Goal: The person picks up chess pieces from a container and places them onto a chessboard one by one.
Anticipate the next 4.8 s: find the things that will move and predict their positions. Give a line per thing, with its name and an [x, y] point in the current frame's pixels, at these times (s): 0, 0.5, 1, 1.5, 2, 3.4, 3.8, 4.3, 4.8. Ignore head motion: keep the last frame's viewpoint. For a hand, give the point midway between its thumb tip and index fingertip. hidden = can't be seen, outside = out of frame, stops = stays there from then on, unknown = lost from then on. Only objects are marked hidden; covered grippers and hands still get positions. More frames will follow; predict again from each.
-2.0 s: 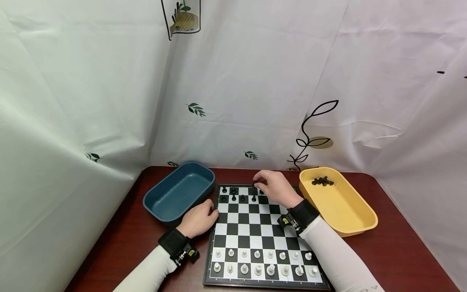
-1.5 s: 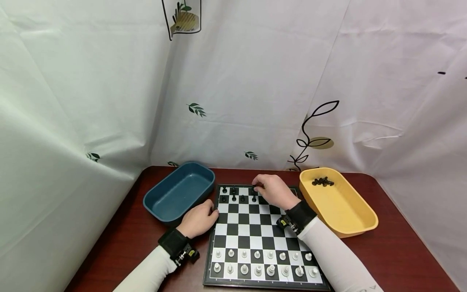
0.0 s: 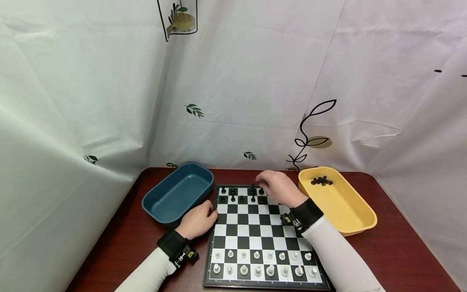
right hand: [260, 184] [288, 169] [311, 164] [315, 173] [316, 180] [312, 193] [314, 193] [311, 192] [310, 195]

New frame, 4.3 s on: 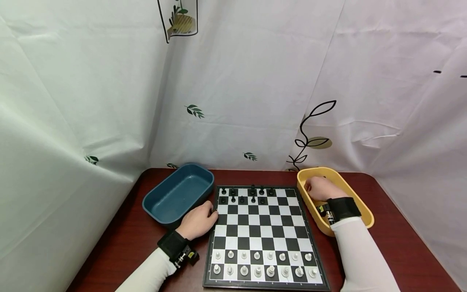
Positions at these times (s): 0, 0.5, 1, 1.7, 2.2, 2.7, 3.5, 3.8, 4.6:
black chess pawn: hidden hidden hidden [307, 186] [298, 178] [279, 186] [273, 199] stops
right hand: [311, 193] [310, 195] [313, 196] [310, 187] [301, 178] [282, 186] [275, 199] [274, 201] [279, 196]

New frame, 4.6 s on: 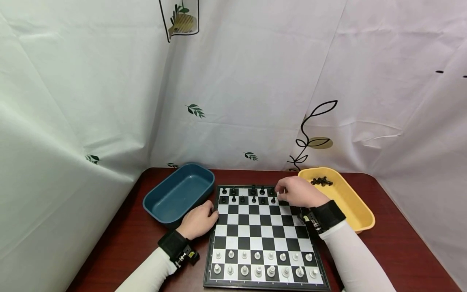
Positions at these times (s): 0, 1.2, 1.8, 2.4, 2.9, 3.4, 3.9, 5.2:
black chess rook: hidden hidden hidden hidden hidden [316, 185] [314, 182] [301, 177]
right hand: [280, 196] [321, 172] [317, 178] [315, 184] [319, 189] [319, 185] [318, 180] [306, 177]

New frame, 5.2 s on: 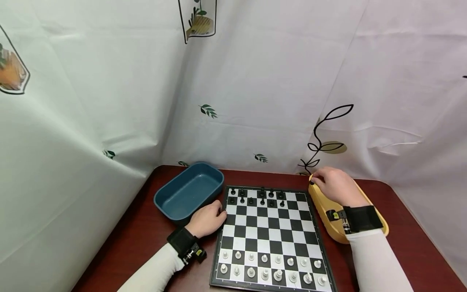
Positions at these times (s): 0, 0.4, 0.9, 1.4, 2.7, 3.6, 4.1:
black chess rook: [312, 182] [308, 184] [305, 188] [301, 195] stops
right hand: [316, 181] [312, 183] [306, 189] [304, 193] [302, 190] [330, 171] [335, 178]

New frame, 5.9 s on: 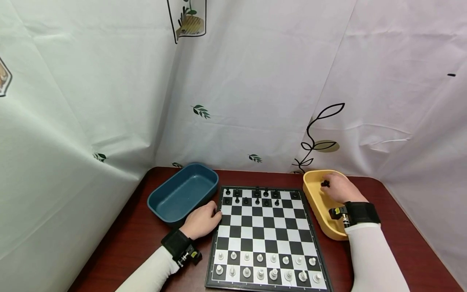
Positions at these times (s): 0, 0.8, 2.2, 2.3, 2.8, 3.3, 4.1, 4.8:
black chess bishop: [325, 184] [325, 185] [323, 188] [323, 188] [321, 184] [314, 177] [296, 176] [270, 183]
right hand: [326, 185] [326, 189] [326, 188] [325, 187] [324, 182] [318, 176] [298, 176] [272, 182]

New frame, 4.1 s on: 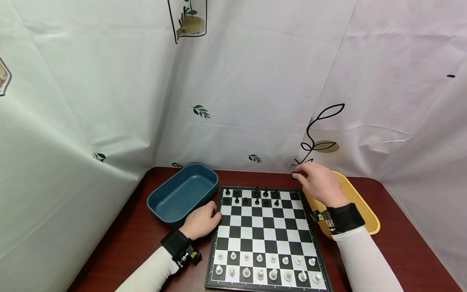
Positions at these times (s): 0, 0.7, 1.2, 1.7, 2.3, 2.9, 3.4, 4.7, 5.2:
black chess bishop: [296, 177] [270, 184] [255, 187] [247, 190] stops
right hand: [298, 176] [272, 182] [256, 187] [248, 190] [247, 191] [247, 191] [258, 184] [309, 174] [322, 176]

